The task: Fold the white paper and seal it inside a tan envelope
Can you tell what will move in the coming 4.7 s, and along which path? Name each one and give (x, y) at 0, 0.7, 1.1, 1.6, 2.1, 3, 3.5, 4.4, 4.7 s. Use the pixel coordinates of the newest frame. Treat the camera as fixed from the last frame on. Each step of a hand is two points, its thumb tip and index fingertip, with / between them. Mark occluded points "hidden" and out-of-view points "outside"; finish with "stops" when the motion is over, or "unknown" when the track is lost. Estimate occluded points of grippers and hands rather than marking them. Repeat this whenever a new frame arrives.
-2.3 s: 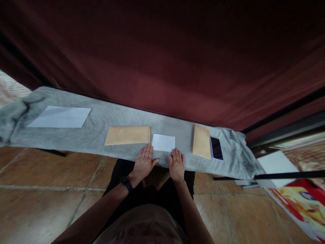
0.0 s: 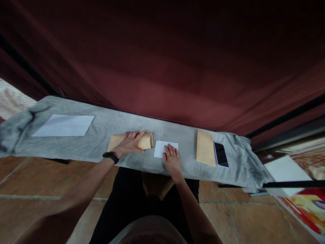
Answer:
tan envelope: (131, 142) (133, 150) (131, 151) (129, 152) (129, 153) (142, 152) (145, 153) (152, 146) (152, 144)
left hand: (143, 151)/(145, 132) (145, 160)/(149, 141) (144, 158)/(146, 139) (142, 158)/(143, 139) (142, 158)/(143, 139) (153, 164)/(157, 143) (155, 164)/(160, 144) (156, 161)/(153, 142) (153, 159)/(141, 147)
right hand: (165, 155)/(166, 147) (153, 151)/(149, 154) (174, 151)/(180, 147) (173, 152)/(176, 150) (176, 150)/(176, 151) (162, 154)/(159, 157) (164, 155)/(163, 155) unknown

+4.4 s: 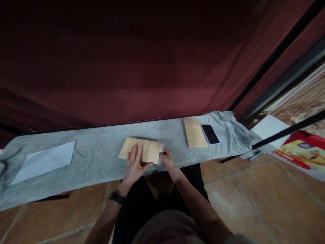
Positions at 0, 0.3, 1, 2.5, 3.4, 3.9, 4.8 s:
folded white paper: (161, 149) (162, 148) (158, 156) hidden hidden hidden hidden
tan envelope: (141, 150) (141, 148) (148, 143) stops
left hand: (150, 162)/(141, 146) (146, 161)/(132, 155) (152, 161)/(143, 153) (151, 136)/(149, 130) (158, 153)/(159, 145) (156, 161)/(158, 154) (155, 160)/(158, 156)

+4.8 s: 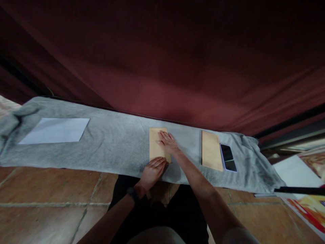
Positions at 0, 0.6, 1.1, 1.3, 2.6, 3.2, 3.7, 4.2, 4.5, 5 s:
left hand: (164, 167)/(168, 163) (163, 166)/(168, 163) (162, 164)/(166, 162) (161, 163)/(166, 161) (159, 174)/(160, 163) (166, 175)/(169, 163) (165, 170)/(168, 159) (169, 158)/(169, 148) (168, 150)/(168, 140) (168, 145)/(168, 137)
right hand: (159, 143)/(157, 136) (161, 152)/(157, 145) (170, 161)/(166, 158) (173, 165)/(169, 158) (167, 172)/(166, 163) (169, 171)/(168, 162) stops

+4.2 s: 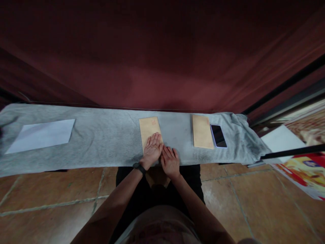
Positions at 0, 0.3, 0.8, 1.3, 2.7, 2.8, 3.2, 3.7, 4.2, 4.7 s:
tan envelope: (151, 134) (151, 134) (151, 134) (151, 134) (161, 131) (161, 132) (158, 134) stops
left hand: (161, 145)/(160, 136) (160, 138)/(158, 129) (159, 134)/(158, 126) (159, 153)/(160, 144) (158, 147)/(154, 139) (158, 148)/(153, 139) (153, 149)/(152, 140) (160, 146)/(160, 139) (164, 129)/(164, 122) (166, 136)/(166, 129)
right hand: (162, 157)/(160, 148) (162, 157)/(160, 149) (162, 157)/(160, 149) (161, 157)/(160, 149) (161, 145)/(158, 152) (160, 146)/(156, 152) (163, 151)/(159, 153) (163, 157)/(161, 149) (164, 156)/(162, 149) (166, 156)/(162, 150)

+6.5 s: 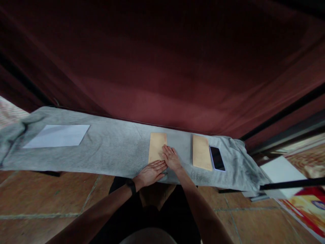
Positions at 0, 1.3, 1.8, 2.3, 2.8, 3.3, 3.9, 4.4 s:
tan envelope: (158, 148) (158, 148) (158, 148) (158, 148) (160, 147) (178, 142) (204, 152) (204, 150)
left hand: (164, 175)/(168, 168) (155, 174)/(156, 165) (159, 176)/(162, 165) (155, 175)/(154, 163) stops
right hand: (164, 155)/(162, 148) (166, 174)/(165, 165) (162, 174)/(162, 164) (168, 170)/(169, 162) (167, 164)/(166, 161) (183, 156)/(181, 159) (208, 166)/(208, 169) (209, 164)/(209, 167)

